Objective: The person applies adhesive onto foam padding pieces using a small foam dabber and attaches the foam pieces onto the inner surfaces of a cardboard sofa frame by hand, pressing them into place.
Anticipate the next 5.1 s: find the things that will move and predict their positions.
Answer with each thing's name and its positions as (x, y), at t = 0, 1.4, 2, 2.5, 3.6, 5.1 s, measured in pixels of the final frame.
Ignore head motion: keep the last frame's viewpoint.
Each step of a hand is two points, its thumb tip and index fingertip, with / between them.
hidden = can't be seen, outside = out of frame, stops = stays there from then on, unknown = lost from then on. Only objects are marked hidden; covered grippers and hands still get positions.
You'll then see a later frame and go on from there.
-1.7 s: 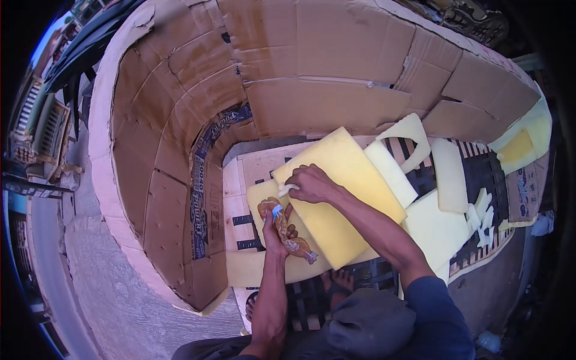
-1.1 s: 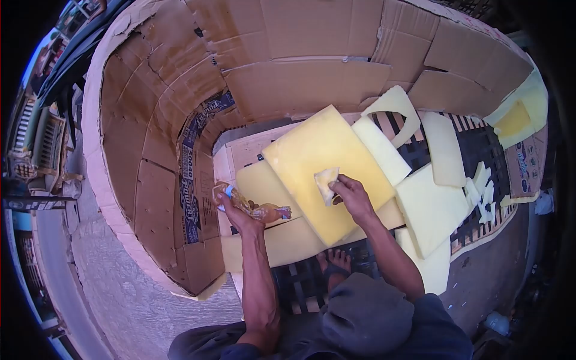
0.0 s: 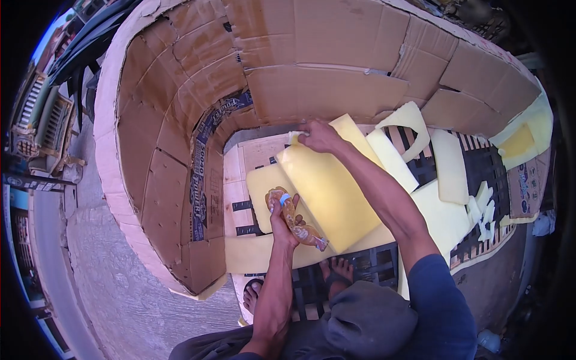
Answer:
crumpled plastic bottle of amber glue: (294, 220) (280, 211) (288, 223) (300, 230) (292, 221) (305, 231)
small foam dabber: (296, 138) (338, 234) (377, 215) (363, 242) (352, 253) (358, 236)
left hand: (273, 195)/(288, 193) (252, 189)/(267, 185) (280, 189)/(288, 191) (293, 201)/(299, 199) (273, 191)/(289, 194) (299, 201)/(308, 202)
right hand: (302, 135)/(299, 128) (346, 230)/(339, 229) (383, 214)/(381, 208) (362, 248)/(367, 237) (356, 260)/(357, 247) (359, 242)/(363, 233)

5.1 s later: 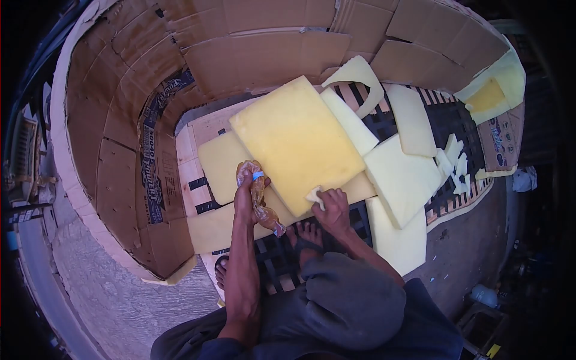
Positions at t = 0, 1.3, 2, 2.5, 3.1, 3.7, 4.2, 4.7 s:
crumpled plastic bottle of amber glue: (259, 198) (243, 187) (255, 191) (258, 194) (226, 183) (250, 196) (251, 197) (231, 182)
small foam dabber: (315, 195) (308, 214) (344, 144) (338, 137) (277, 194) (290, 163) (339, 140) (286, 195)
left hand: (247, 167)/(259, 168) (221, 163)/(239, 166) (238, 162)/(250, 161) (244, 164)/(255, 165) (198, 160)/(214, 157) (233, 169)/(249, 166) (233, 169)/(249, 167) (202, 160)/(224, 164)
right hand: (318, 202)/(320, 191) (318, 223)/(309, 214) (344, 147)/(349, 142) (340, 140)/(344, 133) (282, 191)/(277, 197) (295, 167)/(295, 156) (342, 142)/(343, 135) (289, 194)/(286, 199)

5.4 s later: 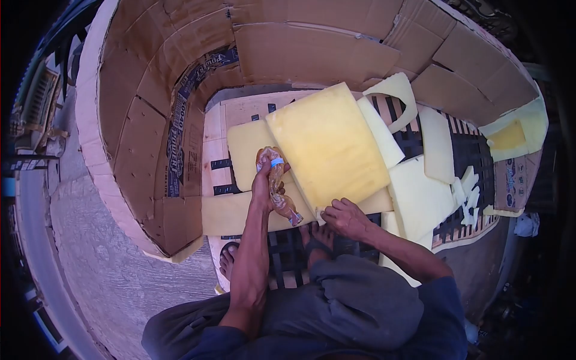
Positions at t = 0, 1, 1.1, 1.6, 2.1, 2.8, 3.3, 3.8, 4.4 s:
crumpled plastic bottle of amber glue: (277, 186) (255, 168) (256, 167) (284, 184) (284, 186) (237, 162) (244, 161) (277, 186) (276, 187)
small foam dabber: (320, 216) (306, 192) (303, 192) (342, 89) (323, 130) (307, 180) (297, 185) (321, 90) (296, 161)
left hand: (266, 156)/(279, 159) (231, 140)/(251, 146) (232, 140)/(247, 144) (271, 155)/(284, 158) (271, 156)/(283, 157) (204, 136)/(228, 137) (212, 133)/(222, 130) (260, 156)/(277, 154) (259, 160)/(276, 159)
right hand: (332, 223)/(330, 217) (311, 190)/(305, 194) (309, 190)/(303, 195) (343, 92)/(345, 90) (326, 136)/(326, 129) (313, 181)/(307, 173) (302, 184)/(293, 183) (323, 92)/(326, 89) (302, 165)/(298, 153)

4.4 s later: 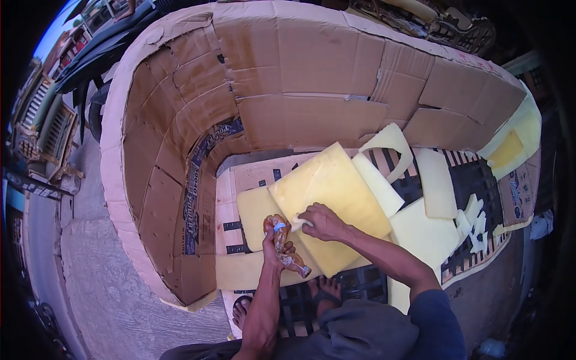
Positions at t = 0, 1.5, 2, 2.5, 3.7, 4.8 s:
crumpled plastic bottle of amber glue: (284, 247) (267, 236) (277, 245) (272, 243) (283, 241) (261, 244)
small foam dabber: (300, 222) (332, 210) (320, 226) (315, 249) (325, 253) (358, 195)
left hand: (267, 223)/(283, 221) (249, 210)/(260, 208) (266, 216)/(281, 219) (254, 217)/(270, 221) (268, 216)/(280, 217) (255, 227)/(234, 226)
right hand: (305, 225)/(301, 215) (337, 208)/(334, 206) (325, 228)/(324, 218) (317, 256)/(316, 246) (334, 257)/(333, 255) (363, 204)/(365, 189)

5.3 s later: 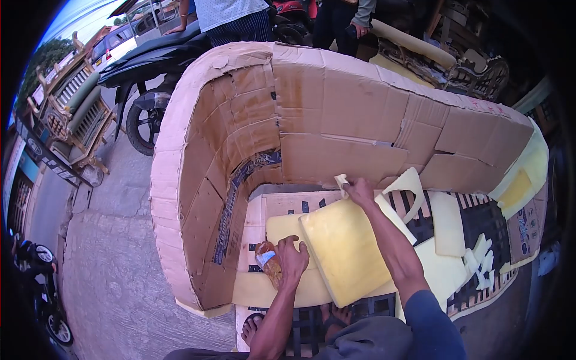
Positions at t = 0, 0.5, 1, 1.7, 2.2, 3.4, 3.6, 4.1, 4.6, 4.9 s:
small foam dabber: (342, 184) (382, 238) (368, 243) (384, 176) (277, 197) (302, 199) (295, 205) (277, 220) (289, 231) (276, 210)
left hand: (299, 241)/(291, 235) (321, 238)/(319, 237) (357, 239)/(351, 238) (343, 181)/(338, 181) (252, 207)/(248, 207) (277, 212)/(272, 207) (277, 199)/(268, 195) (254, 204)/(276, 186) (298, 232)/(306, 210) (270, 207)/(275, 195)
right hand: (344, 184)/(347, 185) (385, 237)/(389, 231) (375, 252)/(380, 241) (432, 119)/(422, 137) (339, 176)/(353, 139) (329, 208)/(358, 152) (324, 223)/(338, 167) (297, 251)/(279, 206) (307, 228)/(329, 160) (291, 237)/(318, 171)

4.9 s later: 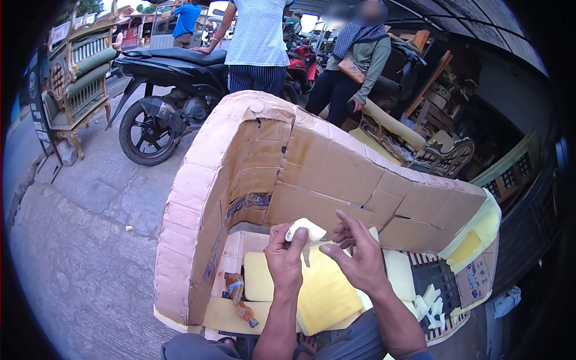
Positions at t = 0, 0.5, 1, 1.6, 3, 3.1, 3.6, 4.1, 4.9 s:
small foam dabber: (306, 232) (317, 250) (280, 220) (336, 238) hidden hidden hidden hidden hidden
left hand: (305, 229)/(304, 223) (301, 243)/(315, 237) (259, 225)/(263, 211) (318, 231)/(335, 228) (310, 232)/(309, 224) (311, 233)/(311, 225) (302, 231)/(302, 228) (304, 227)/(310, 232) (295, 227)/(304, 233)
right hand: (323, 248)/(343, 209) (325, 252)/(334, 215) (327, 252)/(330, 221) (331, 248)/(347, 205) (376, 217)/(389, 192) (372, 218)/(381, 193) (363, 233)/(367, 207) (371, 240)/(370, 216) (375, 234)/(380, 206)

